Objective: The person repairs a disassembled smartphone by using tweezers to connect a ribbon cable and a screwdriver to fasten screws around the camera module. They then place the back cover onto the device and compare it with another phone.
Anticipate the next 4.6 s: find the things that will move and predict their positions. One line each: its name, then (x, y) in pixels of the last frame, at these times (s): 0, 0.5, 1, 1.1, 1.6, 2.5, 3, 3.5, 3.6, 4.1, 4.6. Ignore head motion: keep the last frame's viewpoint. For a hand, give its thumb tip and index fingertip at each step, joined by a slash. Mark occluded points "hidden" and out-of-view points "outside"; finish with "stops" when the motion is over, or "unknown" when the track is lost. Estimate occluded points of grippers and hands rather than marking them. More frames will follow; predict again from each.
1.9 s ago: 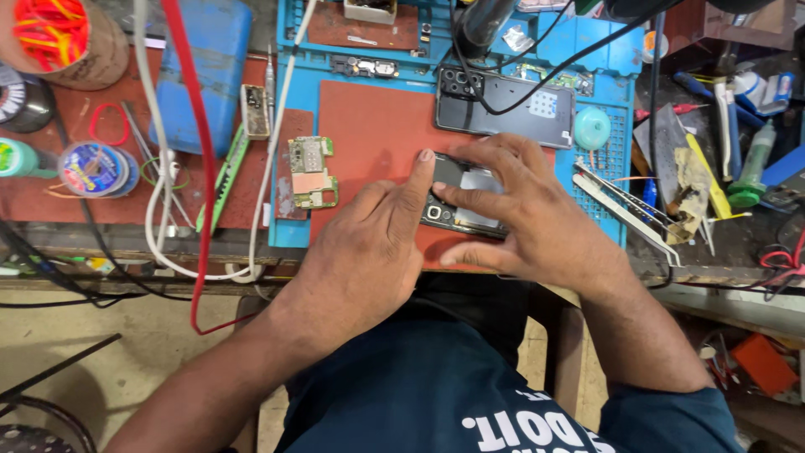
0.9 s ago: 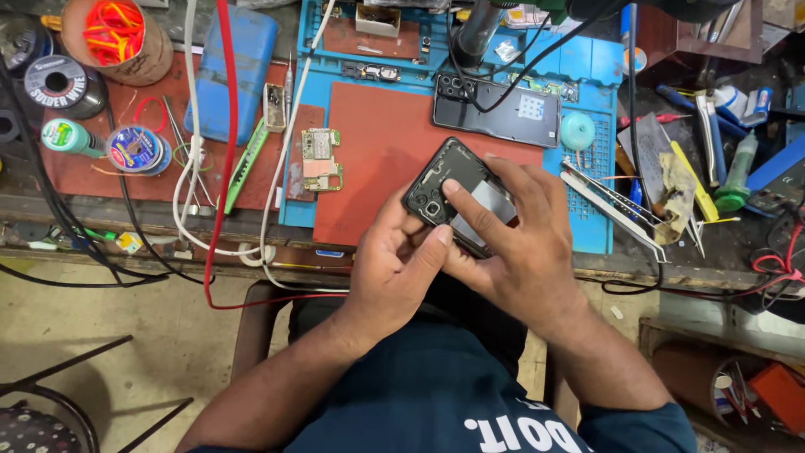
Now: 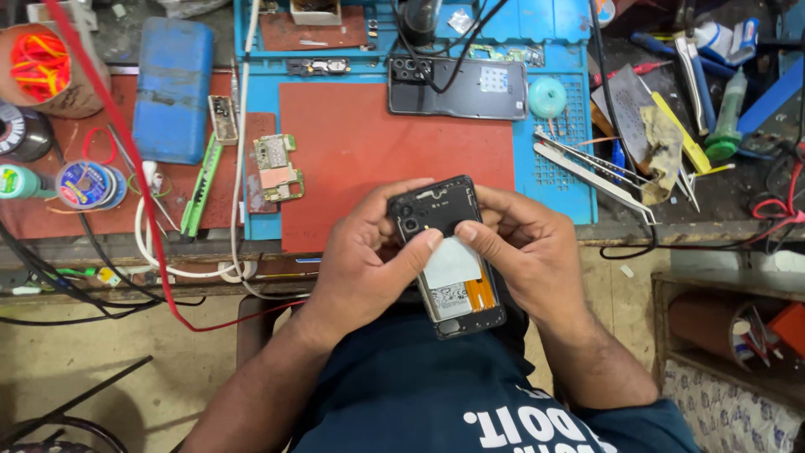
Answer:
opened black smartphone: (447, 258) (449, 256) (445, 261) (446, 264) (458, 306) (465, 316) (461, 313) (456, 307) (457, 309) (469, 288) (470, 282)
left hand: (432, 241)/(433, 188) (436, 240)/(427, 183) (459, 248)/(439, 223) (461, 251)/(443, 230) (468, 266)/(460, 262) (450, 265)/(465, 269) (441, 290)/(457, 267) (457, 287)/(458, 263) (460, 287)/(457, 268) (456, 276)/(473, 246) (447, 263)/(468, 255)
right hand: (467, 233)/(463, 190) (490, 238)/(476, 204) (473, 252)/(467, 228) (472, 256)/(466, 234) (484, 269)/(487, 268) (481, 272)/(487, 268) (480, 276)/(477, 257) (477, 285)/(471, 247) (479, 285)/(470, 248) (507, 261)/(502, 227) (505, 269)/(512, 233)

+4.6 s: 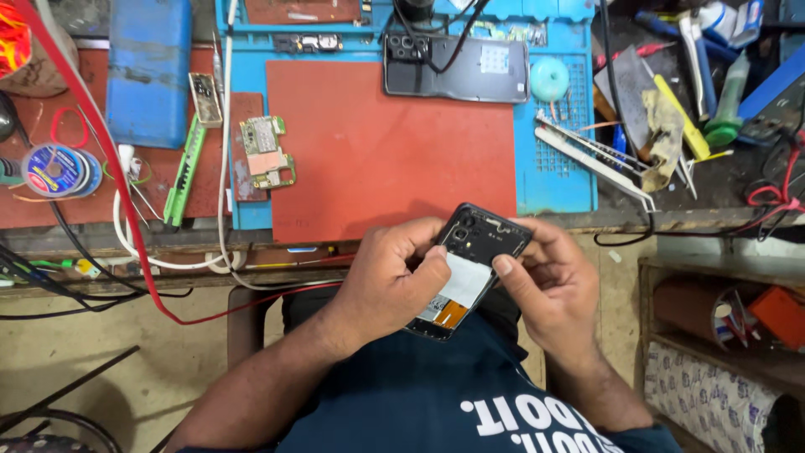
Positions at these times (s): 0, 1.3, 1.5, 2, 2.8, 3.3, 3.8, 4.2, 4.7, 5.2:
opened black smartphone: (467, 273) (478, 273) (487, 271) (484, 282) (484, 268) (486, 206) (408, 175) (398, 165) (407, 168) (402, 177)
dark phone back cover: (455, 67) (455, 67) (455, 67) (455, 67) (455, 67) (455, 67) (455, 67) (473, 54) (475, 63) (495, 103)
left hand: (443, 253)/(465, 245) (460, 240)/(484, 226) (466, 244)/(482, 232) (479, 223)/(497, 221) (486, 238)/(483, 236) (507, 251)/(502, 155) (418, 217)/(438, 123) (424, 215)/(440, 128) (433, 210)/(455, 134) (442, 146)/(469, 92)
right hand: (503, 259)/(511, 222) (511, 249)/(519, 212) (494, 243)/(514, 211) (490, 247)/(505, 221) (495, 251)/(507, 229) (528, 190)/(527, 185) (529, 119)/(551, 65) (496, 103)/outside (491, 114)/(500, 13) (503, 152)/(526, 74)

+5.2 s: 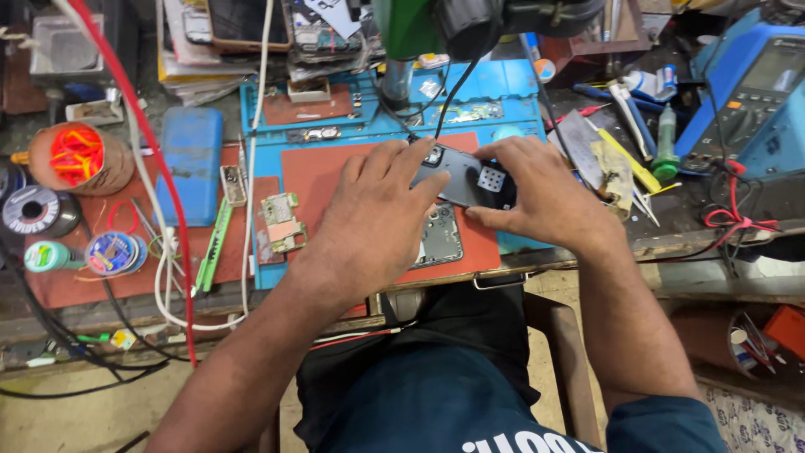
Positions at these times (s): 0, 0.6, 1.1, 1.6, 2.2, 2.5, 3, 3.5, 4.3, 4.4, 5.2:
dark phone back cover: (463, 177) (439, 178) stops
green circuit board: (283, 223) (283, 223) (275, 221) (270, 218) (184, 186) (322, 99) (205, 76) (292, 137) (311, 136) stops
red precision screwdriver: (579, 115) (579, 115) (579, 115) (579, 115) (579, 115) (579, 115) (579, 115) (579, 115) (579, 115) (585, 121) (650, 186)
left hand: (420, 216)/(436, 173) (321, 276)/(274, 185) (283, 257)/(254, 168) (280, 254)/(239, 154) (213, 216)/(147, 130) (330, 123)/(318, 60) (231, 92)/(204, 43) (309, 156)/(302, 115) (412, 329)/(407, 296) (439, 339)/(437, 305) unknown
right hand: (474, 216)/(482, 154) (476, 200)/(484, 142) (585, 231)/(607, 245) (440, 351)/(441, 347) (425, 347)/(424, 340) (424, 349)/(424, 341) (451, 339)/(452, 329) (586, 264)/(608, 275) (637, 133)/(620, 114) (599, 124)/(578, 107) (648, 177)/(657, 173)

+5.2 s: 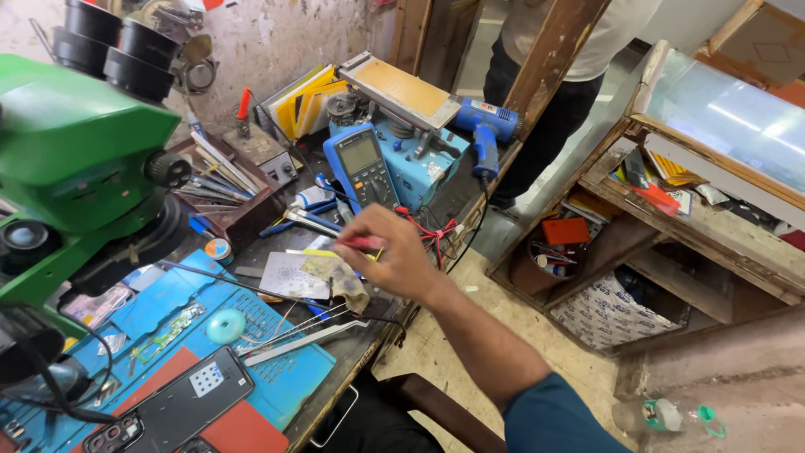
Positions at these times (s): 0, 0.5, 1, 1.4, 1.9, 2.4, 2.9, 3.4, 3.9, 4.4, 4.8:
opened black smartphone: (195, 447) (195, 447) outside outside outside outside outside stops
red precision screwdriver: (361, 242) (387, 332) (329, 322) (325, 337) (289, 357) (286, 372) (285, 349) (296, 353) (333, 384) (334, 388) (331, 377)
right hand: (343, 252)/(347, 244) (359, 351)/(354, 335) (295, 351)/(291, 344) (287, 372)/(285, 361) (245, 400)/(242, 385) (237, 414)/(231, 398) (237, 391)/(234, 371) (255, 389)/(257, 375) (291, 423)/(288, 402) (291, 428)/(293, 410) (289, 408)/(290, 387)

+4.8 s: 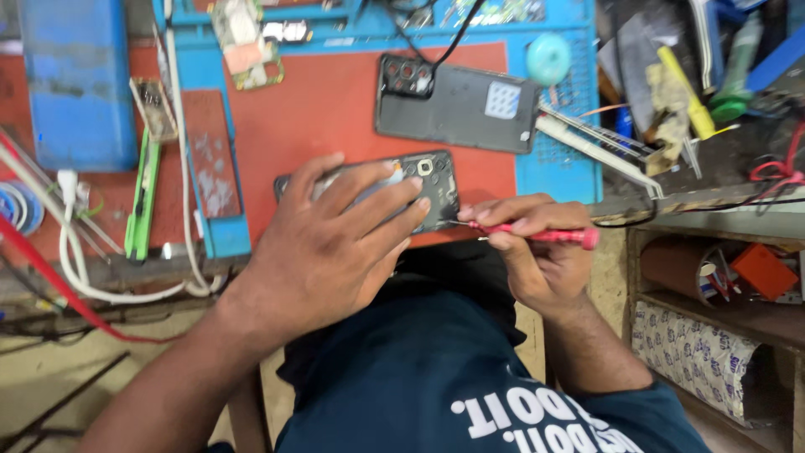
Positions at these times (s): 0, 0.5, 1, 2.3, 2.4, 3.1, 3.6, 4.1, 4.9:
opened black smartphone: (367, 199) (373, 200) (371, 205) (368, 208) (370, 209) (372, 211) (369, 216) (371, 211) (370, 209)
red precision screwdriver: (528, 232) (565, 163) (561, 165) (526, 152) (526, 158) (483, 147) (473, 165) (488, 158) (556, 128)
left hand: (399, 248)/(418, 208) (401, 256)/(422, 210) (400, 256)/(420, 215) (398, 258)/(418, 219) (399, 259)/(419, 220) (402, 261)/(420, 222) (400, 262)/(418, 225) (399, 261)/(419, 221) (399, 257)/(418, 218)
right hand: (503, 228)/(530, 214) (530, 159)/(629, 136) (527, 165)/(621, 138) (494, 157)/(579, 116) (490, 162)/(577, 123) (454, 168)/(475, 122) (457, 174)/(477, 118) (464, 169)/(496, 116) (529, 133)/(634, 98)

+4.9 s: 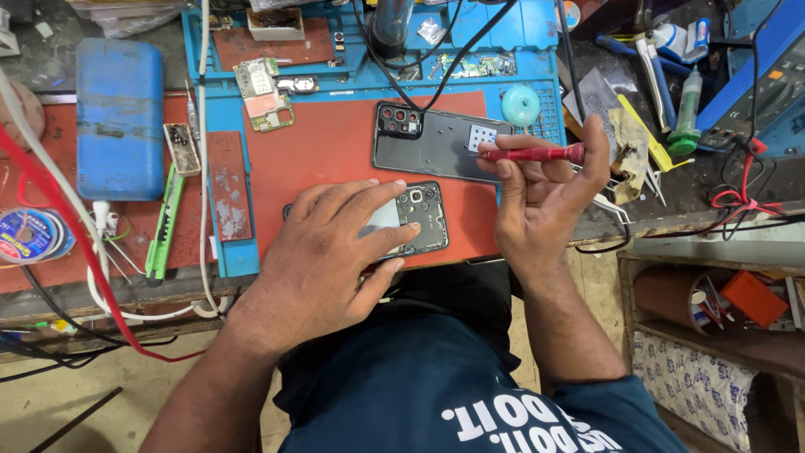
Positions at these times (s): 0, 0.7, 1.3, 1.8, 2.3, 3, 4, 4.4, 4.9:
red precision screwdriver: (526, 154) (522, 164) (468, 171) (466, 177) (430, 179) (426, 173) (410, 180) (532, 122) (519, 124)
right hand: (504, 159)/(585, 126) (495, 172)/(578, 135) (446, 184)/(508, 136) (443, 191)/(498, 150) (415, 195)/(425, 155) (421, 191)/(427, 146) (411, 196)/(406, 150) (492, 123)/(573, 77) (492, 124)/(571, 83)

